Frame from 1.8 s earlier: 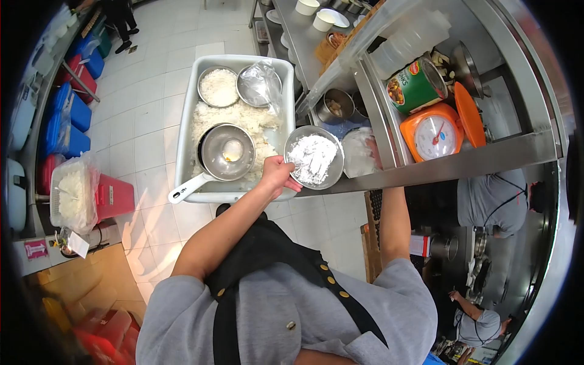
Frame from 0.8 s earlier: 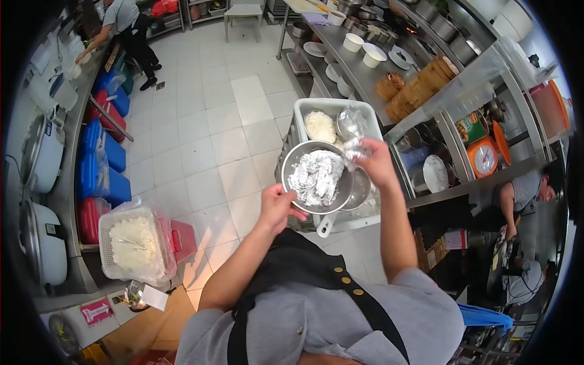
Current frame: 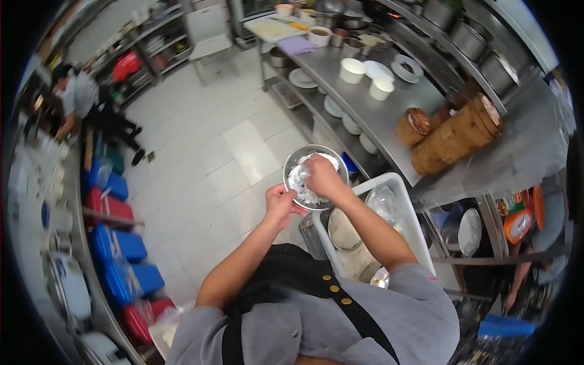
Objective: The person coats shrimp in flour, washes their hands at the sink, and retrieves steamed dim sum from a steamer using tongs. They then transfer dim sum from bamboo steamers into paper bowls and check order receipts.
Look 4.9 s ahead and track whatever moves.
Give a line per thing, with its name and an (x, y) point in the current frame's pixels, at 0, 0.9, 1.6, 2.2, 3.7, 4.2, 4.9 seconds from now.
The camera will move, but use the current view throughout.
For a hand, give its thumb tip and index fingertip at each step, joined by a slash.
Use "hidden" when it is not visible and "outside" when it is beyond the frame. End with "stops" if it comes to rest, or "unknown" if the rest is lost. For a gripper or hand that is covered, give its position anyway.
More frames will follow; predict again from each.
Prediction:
metal bowl of floured shrimp: (315, 177) (359, 89) (431, 92) stops
left hand: (297, 192)/(301, 190) (342, 85)/(345, 88) (427, 90)/(429, 92) (368, 88)/(373, 94) unknown
right hand: (312, 174)/(305, 164) (381, 94)/(386, 82) (349, 190)/(362, 205) (328, 150)/(341, 157) unknown

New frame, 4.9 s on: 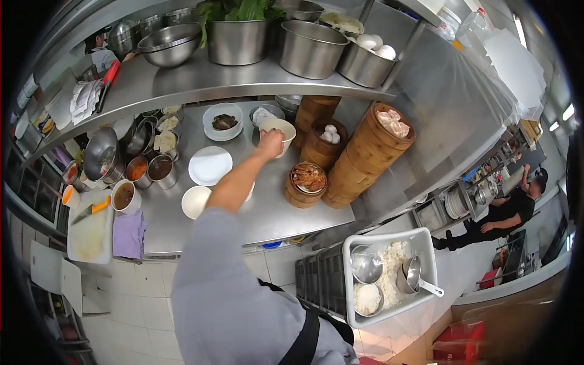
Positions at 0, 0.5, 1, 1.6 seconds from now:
large white paper bowl: (278, 135) (274, 149) stops
left hand: (280, 145)/(282, 142) (218, 185)/(216, 174) (139, 234)/(135, 226) unknown
right hand: (381, 332)/(376, 331) (359, 262)/(356, 258) (257, 253)/(256, 245) (182, 234)/(184, 226)

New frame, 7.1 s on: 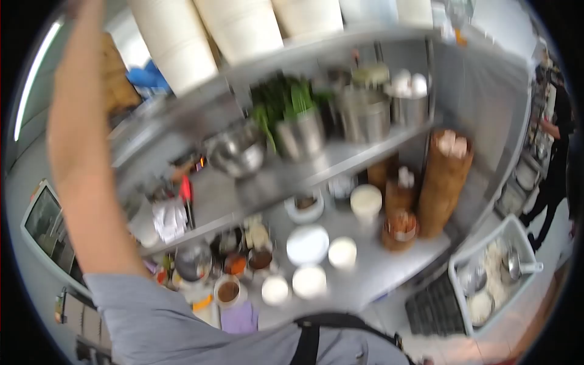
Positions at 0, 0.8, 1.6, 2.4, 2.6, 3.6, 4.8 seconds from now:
left hand: outside (317, 320)/(316, 317) (149, 362)/(145, 357) outside (136, 330)/(140, 333) (133, 252)/(135, 253) (139, 177)/(139, 173)
right hand: (425, 353)/(422, 354) outside (179, 362)/(182, 360) (124, 287)/(124, 289) (128, 268)/(128, 270) (133, 205)/(133, 206) (133, 179)/(134, 180)

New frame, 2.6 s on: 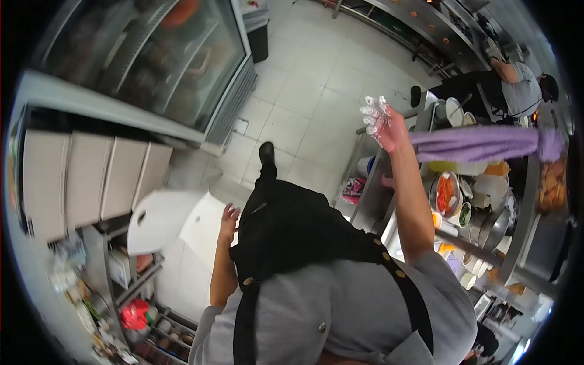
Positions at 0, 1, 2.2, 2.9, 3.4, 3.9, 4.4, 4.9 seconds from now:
left hand: (237, 208)/(234, 204) (277, 5)/(276, 8) outside outside outside outside outside outside
right hand: (382, 102)/(367, 101) outside outside outside outside stops

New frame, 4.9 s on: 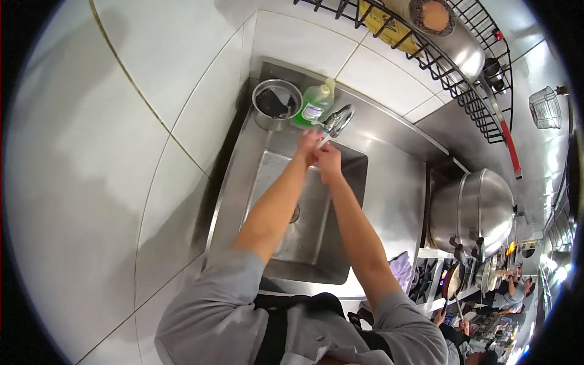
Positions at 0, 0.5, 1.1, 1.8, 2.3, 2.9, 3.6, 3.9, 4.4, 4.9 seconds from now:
purple cleaning cloth: (400, 270) (400, 270) (400, 270) (400, 270) (400, 270) (355, 141) (381, 268) stops
red-handled metal tongs: (505, 134) (505, 134) (505, 134) (505, 134) (505, 134) (505, 134) (505, 134) (505, 134) (528, 290) (410, 313)
left hand: (319, 127)/(316, 131) (312, 134)/(320, 139) (304, 145)/(312, 145) (308, 206)/(312, 203) (288, 243)/(284, 235) (280, 257)/(277, 250) (366, 258)/(370, 253) (429, 249)/(430, 242) (522, 313)/(531, 308) (444, 325)/(448, 317)
right hand: (315, 146)/(313, 145) (312, 134)/(307, 132) (309, 131)/(313, 121) (298, 210)/(298, 202) (369, 255)/(374, 248) (356, 148)/(354, 138) (379, 282)/(390, 266) (408, 296)/(414, 290) (445, 323)/(467, 318) (407, 326)/(410, 322)

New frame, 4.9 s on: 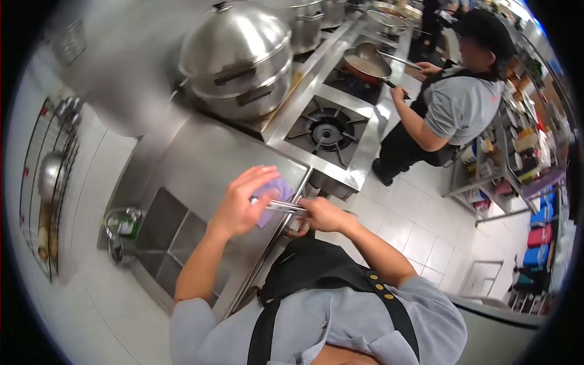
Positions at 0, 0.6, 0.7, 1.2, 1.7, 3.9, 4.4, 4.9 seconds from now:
red-handled metal tongs: (287, 207) (384, 205) (380, 201) (386, 162) outside outside outside (239, 4)
domed steel steamer lid: (234, 41) (234, 41) (234, 41) (237, 45) (216, 23) (185, 32) (158, 55) (158, 56)
left hand: (274, 192)/(271, 175) (256, 76)/(253, 67) (231, 29)/(227, 23) (225, 3)/(218, 3) outside/(178, 3) (142, 10)/(144, 17) (124, 28)/(128, 31) (126, 27)/(131, 30)
right hand: (302, 218)/(300, 210) (378, 226)/(383, 224) (377, 221)/(383, 218) (379, 169)/(386, 170) outside outside (241, 11)/(246, 10) (238, 19)/(242, 18)

